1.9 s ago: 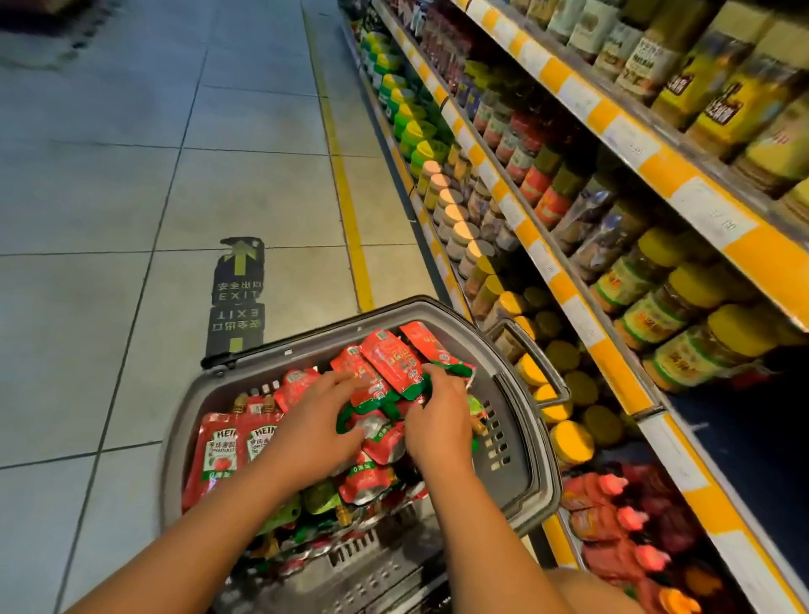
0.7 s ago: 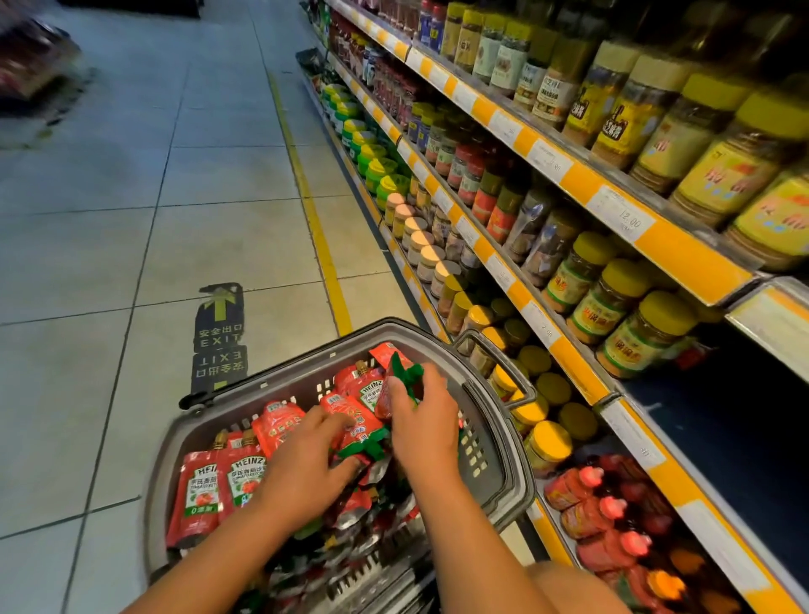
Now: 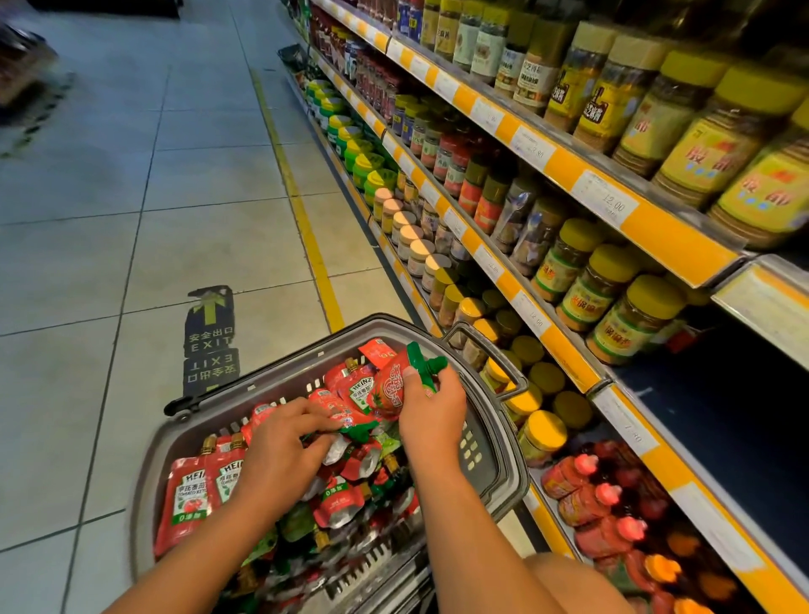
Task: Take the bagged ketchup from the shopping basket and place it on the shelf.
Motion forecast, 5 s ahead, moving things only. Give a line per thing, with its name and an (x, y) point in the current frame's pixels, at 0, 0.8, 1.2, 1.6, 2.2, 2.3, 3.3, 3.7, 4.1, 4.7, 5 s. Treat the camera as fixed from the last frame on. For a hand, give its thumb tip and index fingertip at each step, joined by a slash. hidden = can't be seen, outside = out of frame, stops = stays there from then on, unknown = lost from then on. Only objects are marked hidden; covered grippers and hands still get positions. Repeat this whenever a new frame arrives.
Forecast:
red ketchup pouch with green top: (339, 414) (318, 414) (319, 392) (397, 373) (743, 388) outside outside outside outside outside outside
red ketchup pouch with green top: (397, 385) (399, 415) (425, 433) (468, 449) outside outside outside outside outside outside outside
left hand: (334, 439)/(341, 431) (306, 414)/(313, 401) (301, 386)/(305, 378) (380, 358)/(376, 351) (707, 349)/(730, 345) (800, 333)/outside outside outside outside outside outside
right hand: (412, 366)/(415, 384) (419, 376)/(421, 395) (460, 407)/(473, 420) (515, 427)/(523, 435) outside outside outside outside outside outside outside

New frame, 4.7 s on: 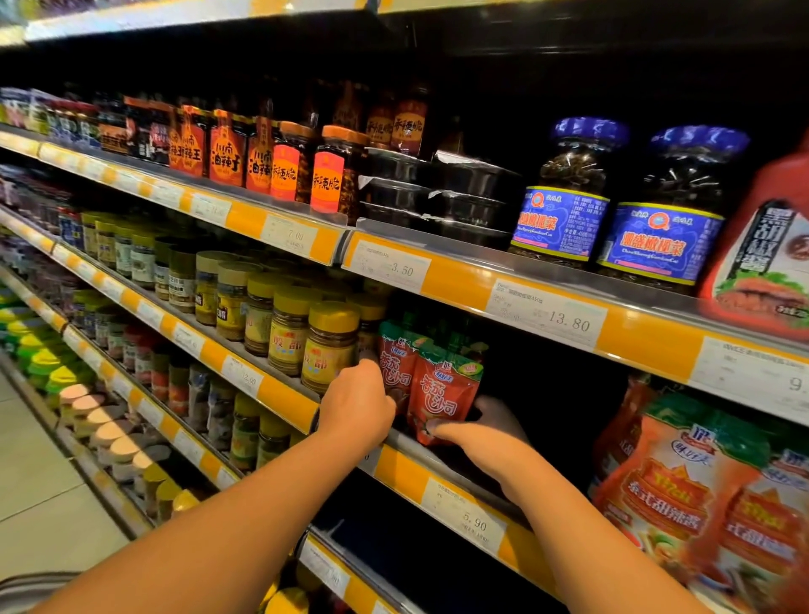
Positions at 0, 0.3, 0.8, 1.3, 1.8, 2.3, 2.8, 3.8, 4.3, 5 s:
red ketchup pouch with green top: (441, 394) (447, 389) (455, 380) stops
left hand: (382, 390)/(372, 384) (377, 391)/(371, 370) (395, 382)/(382, 364) (404, 380)/(387, 372) (256, 502)/(268, 473) outside outside outside outside outside
right hand: (420, 424)/(447, 401) (430, 413)/(451, 397) (442, 402)/(452, 389) (444, 406)/(464, 393) (375, 507)/(377, 458) outside outside outside outside outside

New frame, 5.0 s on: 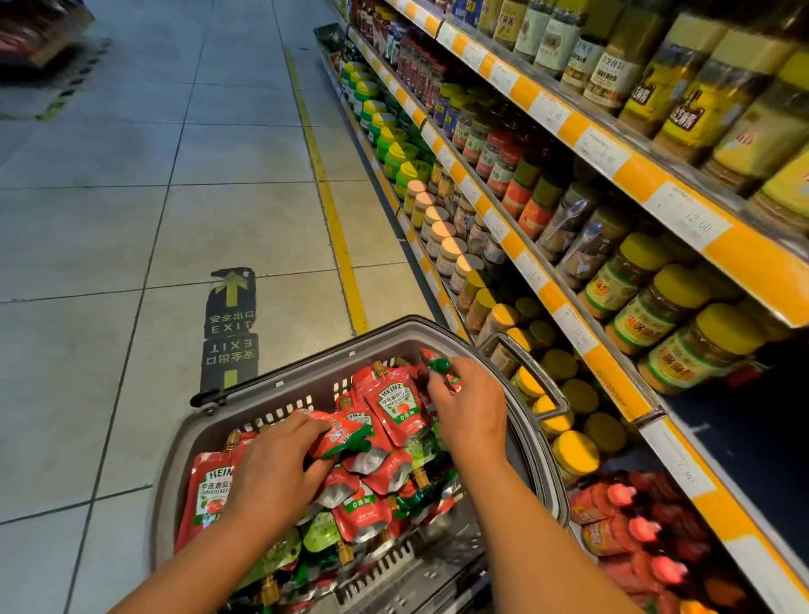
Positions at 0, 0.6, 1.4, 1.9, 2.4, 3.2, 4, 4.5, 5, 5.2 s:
red ketchup pouch with green top: (336, 434) (345, 433) (746, 487) outside outside outside outside outside outside outside
red ketchup pouch with green top: (435, 371) (494, 426) outside outside outside outside outside outside outside outside
left hand: (334, 458)/(331, 425) (327, 422)/(337, 430) (698, 423)/(707, 429) outside outside outside outside outside outside outside
right hand: (436, 371)/(440, 377) (533, 397)/(531, 414) outside unknown

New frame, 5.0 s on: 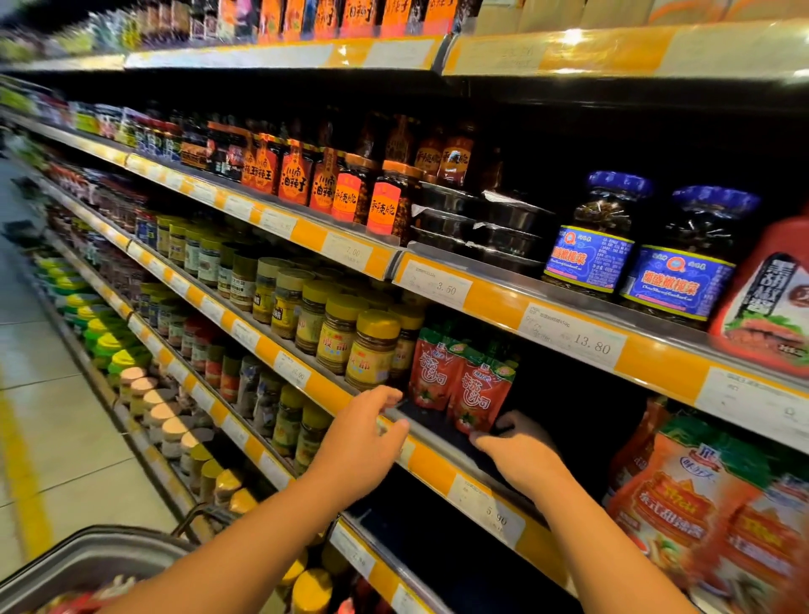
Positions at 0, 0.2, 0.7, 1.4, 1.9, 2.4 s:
red Heinz ketchup pouch: hidden hidden hidden outside (106, 601) (114, 598)
left hand: (407, 416)/(404, 389) (363, 455)/(364, 426) (162, 583)/(178, 539) outside outside outside
right hand: (467, 430)/(492, 428) (476, 448)/(493, 449) (242, 578)/(254, 523) outside/(62, 609) outside/(125, 599) outside/(145, 584)

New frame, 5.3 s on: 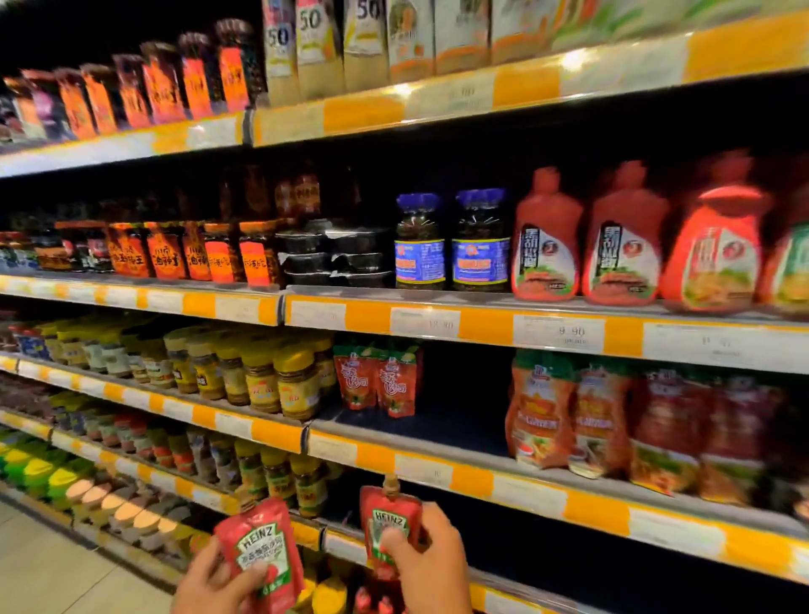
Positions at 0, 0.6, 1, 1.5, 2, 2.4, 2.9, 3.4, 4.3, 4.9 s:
red Heinz ketchup pouch: (262, 555) (402, 402) (436, 408) (434, 406) (435, 402) (443, 386) (448, 381) stops
red Heinz ketchup pouch: (389, 530) (465, 414) (477, 405) (475, 406) (476, 400) (480, 388) (489, 380) (492, 379) (485, 378) (485, 378)
left hand: (282, 574)/(262, 533) (401, 407)/(397, 385) (430, 412)/(419, 388) (431, 434)/(422, 421) (445, 447)/(451, 433) (443, 426)/(438, 438) (441, 431)/(438, 435) (439, 434)/(449, 418) (397, 453)/(403, 434) outside
right hand: (379, 536)/(383, 517) (469, 414)/(473, 412) (485, 418)/(484, 420) (485, 432)/(504, 401) (454, 442)/(450, 425) (452, 433)/(457, 436) (450, 431)/(461, 434) (456, 437)/(464, 409) (431, 463)/(423, 440) (222, 608)/(219, 574)

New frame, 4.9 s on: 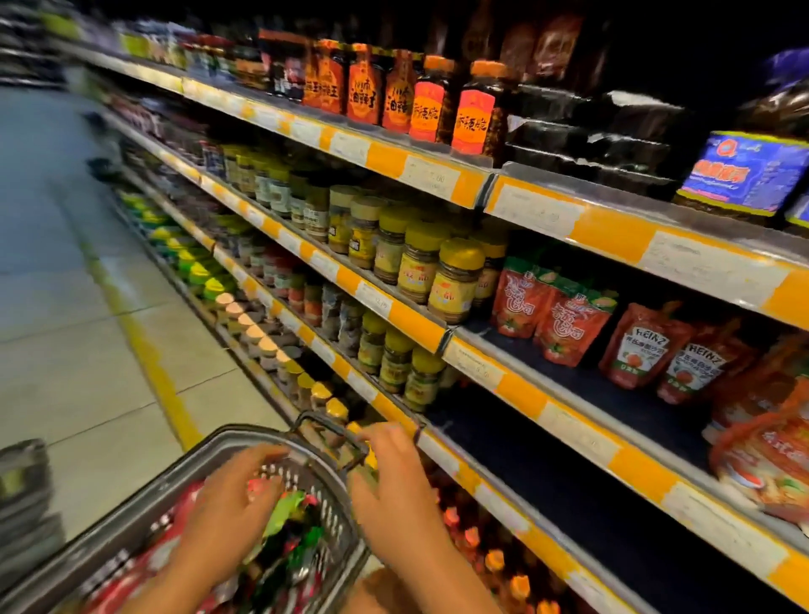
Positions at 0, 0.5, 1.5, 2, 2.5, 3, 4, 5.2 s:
red Heinz ketchup pouch: hidden hidden hidden outside outside outside (125, 543) (534, 414)
red Heinz ketchup pouch: hidden hidden (164, 560) (165, 553) (170, 557) (187, 562) (261, 523) (665, 458)
left hand: (284, 481)/(292, 459) (174, 558)/(179, 531) (136, 601)/(122, 592) outside/(156, 567) outside/(56, 599) outside/(45, 605) (136, 567)/(116, 535) (531, 410)/(523, 389)
right hand: (349, 465)/(351, 434) (258, 512)/(258, 482) (168, 569)/(185, 531) (171, 566)/(196, 555) (188, 571)/(195, 544) (192, 566)/(217, 532) (247, 585)/(249, 528) (655, 471)/(672, 450)

